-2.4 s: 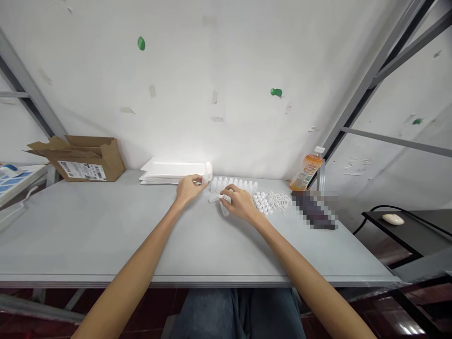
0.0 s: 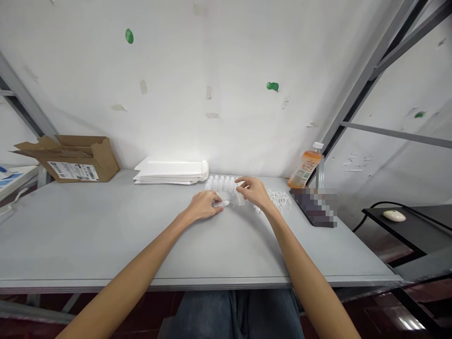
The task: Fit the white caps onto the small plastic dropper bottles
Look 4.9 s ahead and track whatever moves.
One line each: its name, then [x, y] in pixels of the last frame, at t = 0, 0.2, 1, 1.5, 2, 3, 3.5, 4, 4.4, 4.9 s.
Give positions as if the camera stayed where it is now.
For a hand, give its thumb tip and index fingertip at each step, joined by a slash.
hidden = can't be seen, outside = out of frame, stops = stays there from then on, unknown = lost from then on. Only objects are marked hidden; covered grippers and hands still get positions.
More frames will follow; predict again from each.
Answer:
small clear dropper bottle: [239, 197] [240, 194] [225, 192] [220, 193] [219, 193] [215, 185] [220, 190] [220, 192] [216, 190] [216, 190]
white bottle cap: hidden hidden [231, 186] [229, 186] [229, 187] [219, 176] [229, 185] [228, 188] [224, 187] [229, 185]
left hand: [223, 208]/[223, 206] [225, 209]/[226, 206] [229, 196]/[226, 198] [229, 190]/[221, 202] [229, 187]/[220, 201] [222, 178]/[222, 186] [229, 189]/[227, 186] [230, 188]/[221, 202] [221, 178]/[222, 186] [224, 180]/[221, 189]
right hand: [239, 188]/[235, 183] [241, 186]/[236, 182] [231, 183]/[228, 183] [233, 184]/[230, 186] [235, 184]/[232, 185] [222, 197]/[222, 204] [228, 181]/[233, 193] [226, 183]/[234, 193] [224, 187]/[227, 189] [226, 186]/[229, 185]

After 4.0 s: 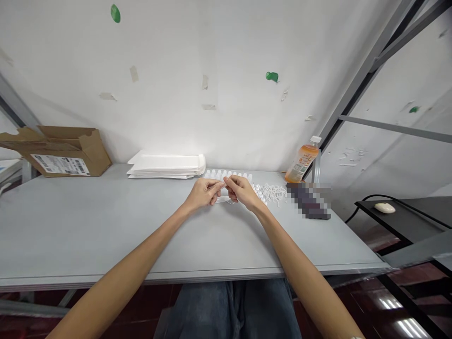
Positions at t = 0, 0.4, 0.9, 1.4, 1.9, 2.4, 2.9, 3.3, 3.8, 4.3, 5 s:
small clear dropper bottle: [218, 186] [214, 184] [214, 184] [216, 176] [209, 179] [210, 181] [211, 181] [212, 182] [215, 184] [221, 187] [222, 189]
white bottle cap: [225, 182] [222, 181] [227, 179] [228, 176] [237, 174] [251, 198] [254, 207] stops
left hand: [227, 182]/[219, 196] [218, 172]/[220, 180] [222, 174]/[218, 183] [225, 179]/[220, 172] [216, 168]/[209, 185] [218, 170]/[212, 187] [220, 172]/[213, 188] [222, 172]/[216, 188] [225, 178]/[218, 190] [229, 184]/[227, 187] [230, 188]/[229, 189]
right hand: [224, 177]/[231, 187] [222, 181]/[224, 183] [224, 180]/[226, 179] [226, 176]/[227, 180] [236, 177]/[237, 175] [253, 200]/[251, 198] [258, 209]/[253, 208] [262, 206]/[256, 209] [240, 181]/[236, 182] [227, 186]/[227, 188] [231, 189]/[226, 190]

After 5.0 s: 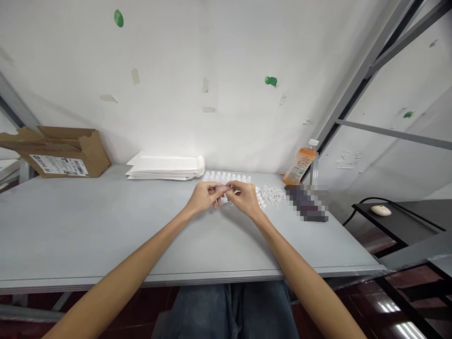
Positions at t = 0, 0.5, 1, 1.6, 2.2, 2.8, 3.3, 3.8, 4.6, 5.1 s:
white dropper tip: hidden hidden [229, 185] [229, 186] [229, 186] [229, 184] [231, 183] [238, 182] [236, 178] [257, 169]
left hand: [229, 190]/[228, 191] [229, 189]/[230, 189] [228, 187]/[227, 185] [230, 188]/[229, 184] [230, 191]/[229, 184] [230, 190]/[230, 184] [230, 189]/[232, 183] [229, 189]/[231, 183] [227, 182]/[224, 192] [227, 179]/[221, 194]
right hand: [230, 190]/[225, 192] [230, 190]/[224, 189] [231, 187]/[226, 184] [232, 188]/[226, 187] [234, 191]/[231, 195] [235, 189]/[235, 196] [236, 187]/[230, 187] [244, 182]/[238, 184] [239, 180]/[234, 179] [262, 172]/[255, 170]

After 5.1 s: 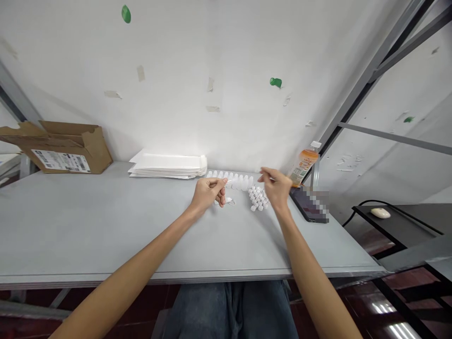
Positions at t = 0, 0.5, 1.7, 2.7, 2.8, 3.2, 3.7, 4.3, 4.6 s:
small clear dropper bottle: [221, 186] [221, 187] [221, 185] [199, 171] [199, 171] [203, 181] [203, 181] hidden hidden
white dropper tip: [261, 169] [280, 188] hidden hidden hidden hidden hidden hidden hidden
left hand: [231, 179]/[225, 194] [230, 182]/[228, 187] [229, 179]/[227, 190] [199, 163]/[204, 169] [199, 163]/[203, 170] [200, 170]/[205, 178] [202, 171]/[206, 180] [200, 168]/[205, 176] [218, 183]/[217, 190]
right hand: [265, 173]/[259, 171] [283, 189]/[281, 185] unknown

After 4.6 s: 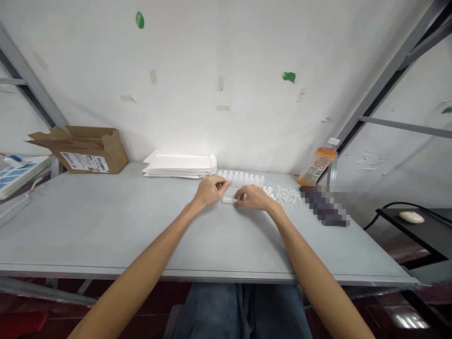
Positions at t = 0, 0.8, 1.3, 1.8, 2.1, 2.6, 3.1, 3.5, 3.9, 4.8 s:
small clear dropper bottle: [230, 200] [229, 187] [228, 183] [229, 185] [230, 183] [230, 184] [216, 174] [215, 174] [230, 182] [229, 183]
white bottle cap: [235, 200] [236, 186] [234, 179] [233, 181] [235, 178] [235, 179] [220, 168] [217, 168] [239, 176] [238, 180]
left hand: [228, 182]/[228, 190] [235, 189]/[237, 187] [231, 184]/[235, 177] [234, 182]/[234, 189] [237, 179]/[233, 189] [237, 180]/[238, 182] [223, 167]/[225, 168] [225, 168]/[225, 169] [238, 184]/[241, 178] [240, 181]/[233, 186]
right hand: [237, 204]/[235, 203] [238, 183]/[236, 188] [237, 181]/[237, 185] [237, 176]/[233, 178] [241, 173]/[235, 175] [248, 172]/[243, 172] [234, 181]/[231, 184] [228, 184]/[226, 186] [240, 171]/[243, 184] [237, 176]/[239, 181]

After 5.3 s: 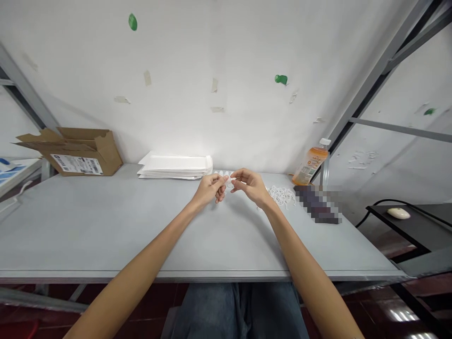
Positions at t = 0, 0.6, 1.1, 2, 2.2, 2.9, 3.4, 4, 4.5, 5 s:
small clear dropper bottle: [222, 183] [221, 183] [222, 185] [220, 184] [220, 183] [221, 184] [222, 184] [228, 190] stops
white bottle cap: [230, 179] [230, 180] [230, 181] [245, 170] [256, 169] [261, 209] [259, 208] [259, 208] hidden hidden
left hand: [232, 175]/[225, 186] [231, 175]/[225, 187] [231, 178]/[226, 189] [227, 173]/[223, 185] [226, 173]/[219, 184] [228, 174]/[223, 186] [230, 175]/[226, 186] [236, 180]/[231, 192] [230, 179]/[231, 191] [234, 182]/[229, 196]
right hand: [230, 180]/[232, 179] [230, 182]/[230, 180] [229, 179]/[230, 182] [244, 171]/[244, 168] [255, 165]/[255, 170] [267, 213]/[266, 212] [269, 211]/[265, 210] [250, 183]/[253, 193] [236, 186]/[234, 188] [240, 188]/[240, 195]

